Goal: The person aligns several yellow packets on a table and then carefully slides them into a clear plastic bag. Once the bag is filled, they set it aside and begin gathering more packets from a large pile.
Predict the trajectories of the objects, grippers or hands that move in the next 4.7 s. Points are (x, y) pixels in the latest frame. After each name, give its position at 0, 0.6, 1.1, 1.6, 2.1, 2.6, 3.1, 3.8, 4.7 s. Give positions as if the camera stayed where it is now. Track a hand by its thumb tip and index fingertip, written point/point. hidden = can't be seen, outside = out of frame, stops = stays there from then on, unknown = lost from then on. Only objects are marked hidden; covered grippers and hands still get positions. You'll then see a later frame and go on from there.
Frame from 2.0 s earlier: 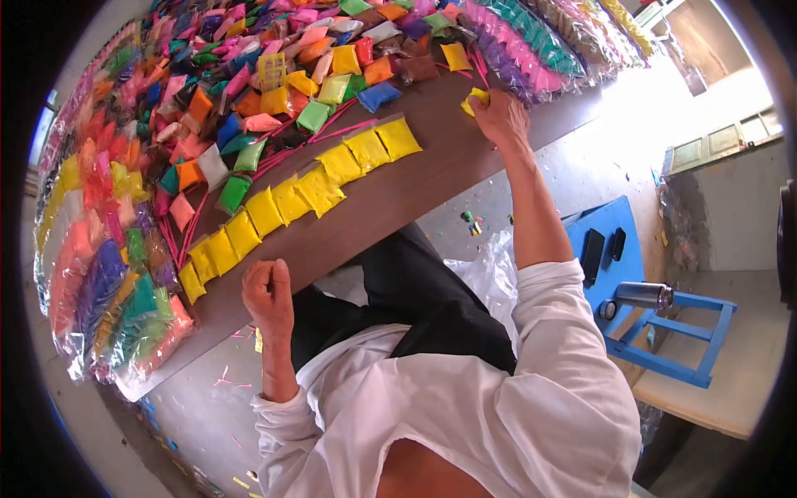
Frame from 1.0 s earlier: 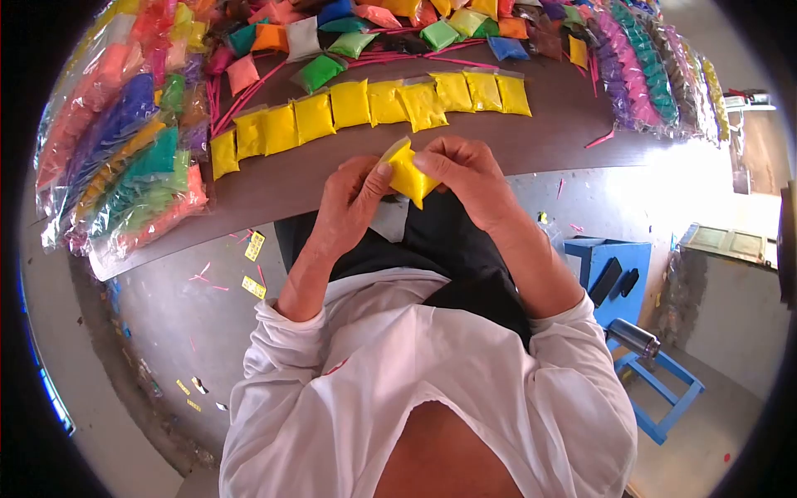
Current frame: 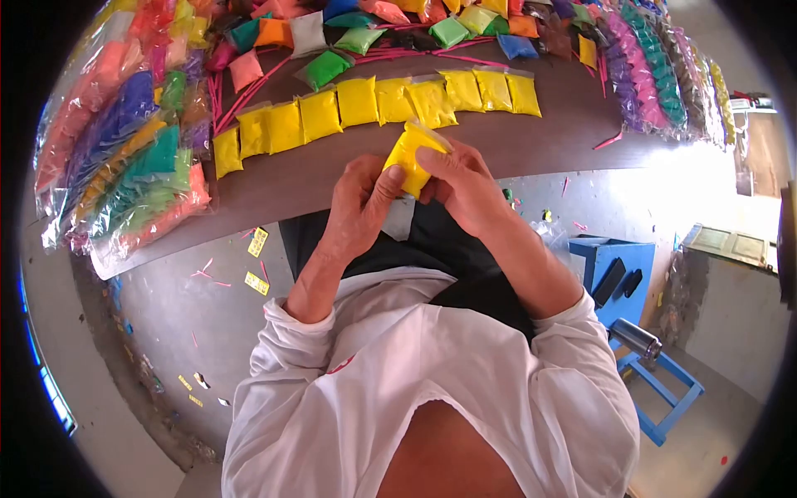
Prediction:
yellow packet: (415, 158) (418, 157) (571, 96) (552, 98) stops
left hand: (402, 172)/(400, 180) (402, 174)/(403, 184) (419, 185)/(415, 192) (421, 183)/(417, 187) (417, 187)/(413, 188) (417, 187)/(415, 189) (417, 188)/(413, 191) (416, 197)/(412, 187) (420, 207)/(421, 184)
right hand: (417, 151)/(403, 148) (422, 155)/(407, 155) (575, 94)/(579, 104) (540, 98)/(560, 70) (519, 113)/(521, 92) (479, 127)/(484, 95) (458, 123)/(462, 91) (375, 130)/(368, 97) (229, 177)/(255, 159)

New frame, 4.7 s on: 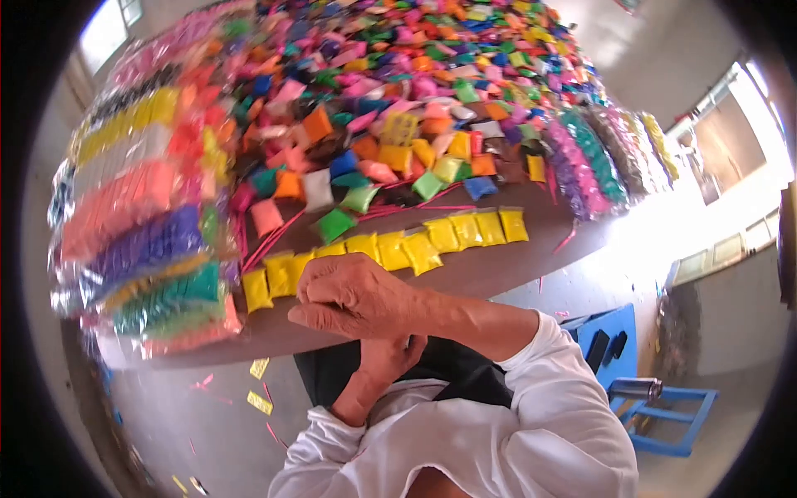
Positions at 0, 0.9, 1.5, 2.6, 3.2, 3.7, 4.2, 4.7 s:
yellow packet: hidden hidden hidden (489, 46) (440, 262) (430, 314) (418, 303) (412, 305)
left hand: (423, 333)/(422, 316) (376, 292)/(369, 300) (373, 301)/(371, 296) (378, 296)/(376, 295) (433, 292)/(443, 296) (414, 311)/(422, 303) (417, 306)/(420, 303) (403, 306)/(413, 303)
right hand: (303, 322)/(321, 311) (545, 161)/(545, 162) (499, 59)/(497, 46) (495, 51)/(491, 51) (460, 266)/(450, 254) (430, 324)/(424, 302) (446, 284)/(424, 299) (437, 290)/(420, 301)

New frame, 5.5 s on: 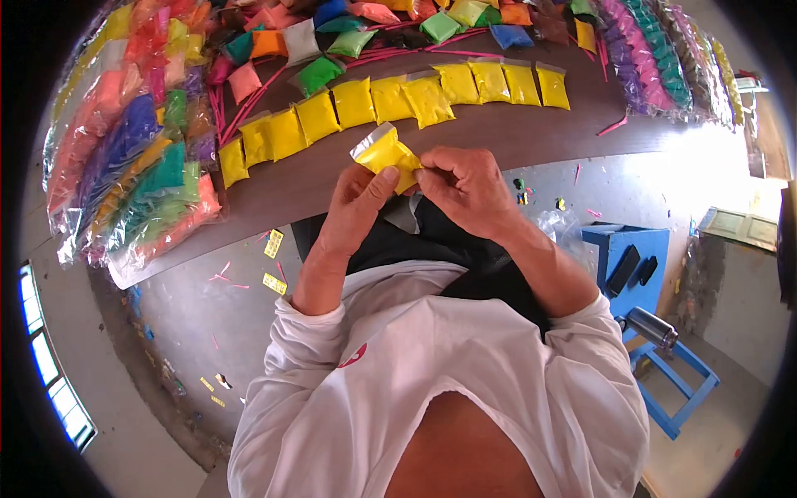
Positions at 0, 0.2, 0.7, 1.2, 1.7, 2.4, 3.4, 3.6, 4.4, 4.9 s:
yellow packet: (389, 158) (398, 160) (412, 160) (414, 164) (431, 151) (587, 103) (576, 92) (578, 92) (580, 98) (580, 98)
left hand: (387, 166)/(408, 162) (405, 174)/(415, 171) (408, 176)/(418, 163) (403, 177)/(421, 167) (387, 162)/(419, 166) (425, 178)/(427, 188) (438, 162)/(429, 175) (444, 171)/(434, 179) (473, 250)/(456, 260) (482, 231)/(464, 250)
right hand: (420, 175)/(424, 174) (416, 163)/(419, 160) (414, 159)/(414, 159) (432, 158)/(413, 162) (431, 153)/(422, 145) (597, 97)/(601, 101) (564, 96)/(580, 98) (571, 96)/(582, 99) (630, 246)/(614, 254) (498, 302)/(498, 303)

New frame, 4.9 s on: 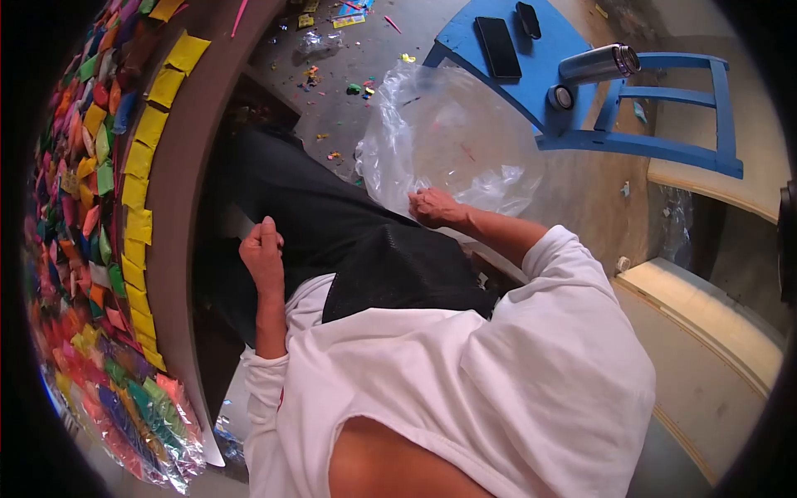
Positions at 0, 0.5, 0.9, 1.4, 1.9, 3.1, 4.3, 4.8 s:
clear plastic bag: hidden hidden hidden hidden hidden (285, 161) (188, 386) (174, 359)
left hand: (266, 217)/(277, 244) (271, 213)/(281, 239) (269, 211)/(279, 237) (272, 206)/(280, 231) (271, 204)/(280, 229) (233, 242)/(271, 234) (174, 390)/(187, 373) (160, 389)/(176, 361)
right hand: (410, 208)/(417, 205) (445, 182)/(450, 192) (456, 208)/(458, 217) (455, 192)/(464, 188) (456, 187)/(459, 179) (447, 59)/(437, 66) (192, 385)/(149, 382) (111, 300)/(117, 288)

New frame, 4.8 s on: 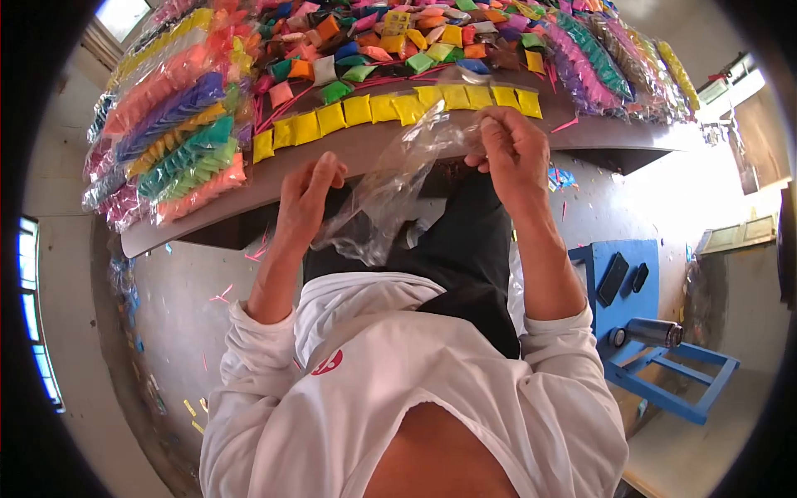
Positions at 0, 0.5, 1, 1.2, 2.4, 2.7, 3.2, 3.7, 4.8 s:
clear plastic bag: (405, 174) (423, 151) (421, 162) (418, 173) (434, 215) (426, 214) (420, 232) (416, 209) (414, 191)
left hand: (327, 156)/(343, 173) (303, 188)/(338, 194) (325, 190)/(352, 202) (315, 191)/(349, 196) (354, 204)/(362, 215) (353, 199)/(360, 214) (372, 212)/(373, 223) (366, 207)/(366, 215) (359, 202)/(364, 211)
right hand: (485, 120)/(477, 122) (523, 135)/(511, 133) (515, 154)/(507, 144) (507, 169)/(503, 157) (515, 184)/(513, 186) (517, 197)/(520, 187) (400, 200)/(400, 189) (417, 171)/(420, 153) (403, 237)/(403, 219)

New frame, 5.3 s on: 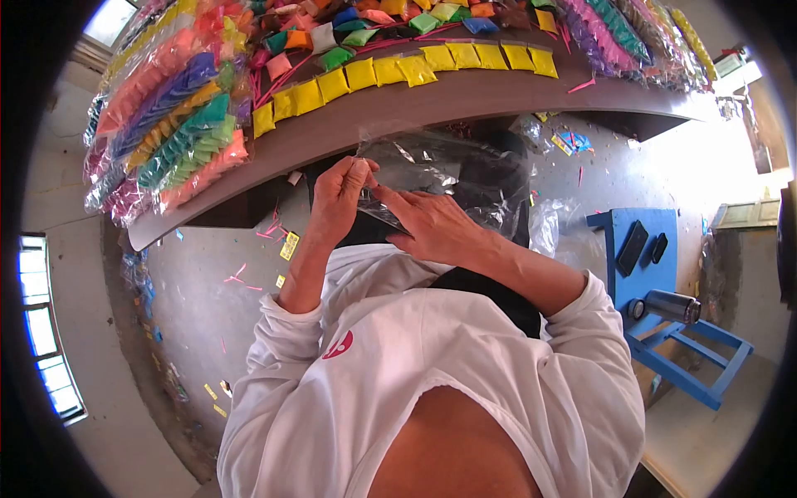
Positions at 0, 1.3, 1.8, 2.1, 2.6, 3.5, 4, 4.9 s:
clear plastic bag: (442, 177) (457, 183) (476, 175) (476, 177) (459, 186) (477, 162) (466, 170) (459, 153)
left hand: (366, 161)/(374, 174) (391, 169)/(396, 169) (412, 160)/(417, 162) (419, 174)/(415, 167) (395, 175)/(400, 174) (403, 163)/(409, 168) (392, 162)/(397, 162) (400, 152)/(406, 155)
right hand: (398, 228)/(384, 203) (511, 238)/(520, 219) (426, 228)/(418, 204) (416, 222)/(419, 212) (513, 205)/(509, 202) (536, 161)/(571, 153) (538, 181)/(541, 180) (445, 212)/(452, 180)

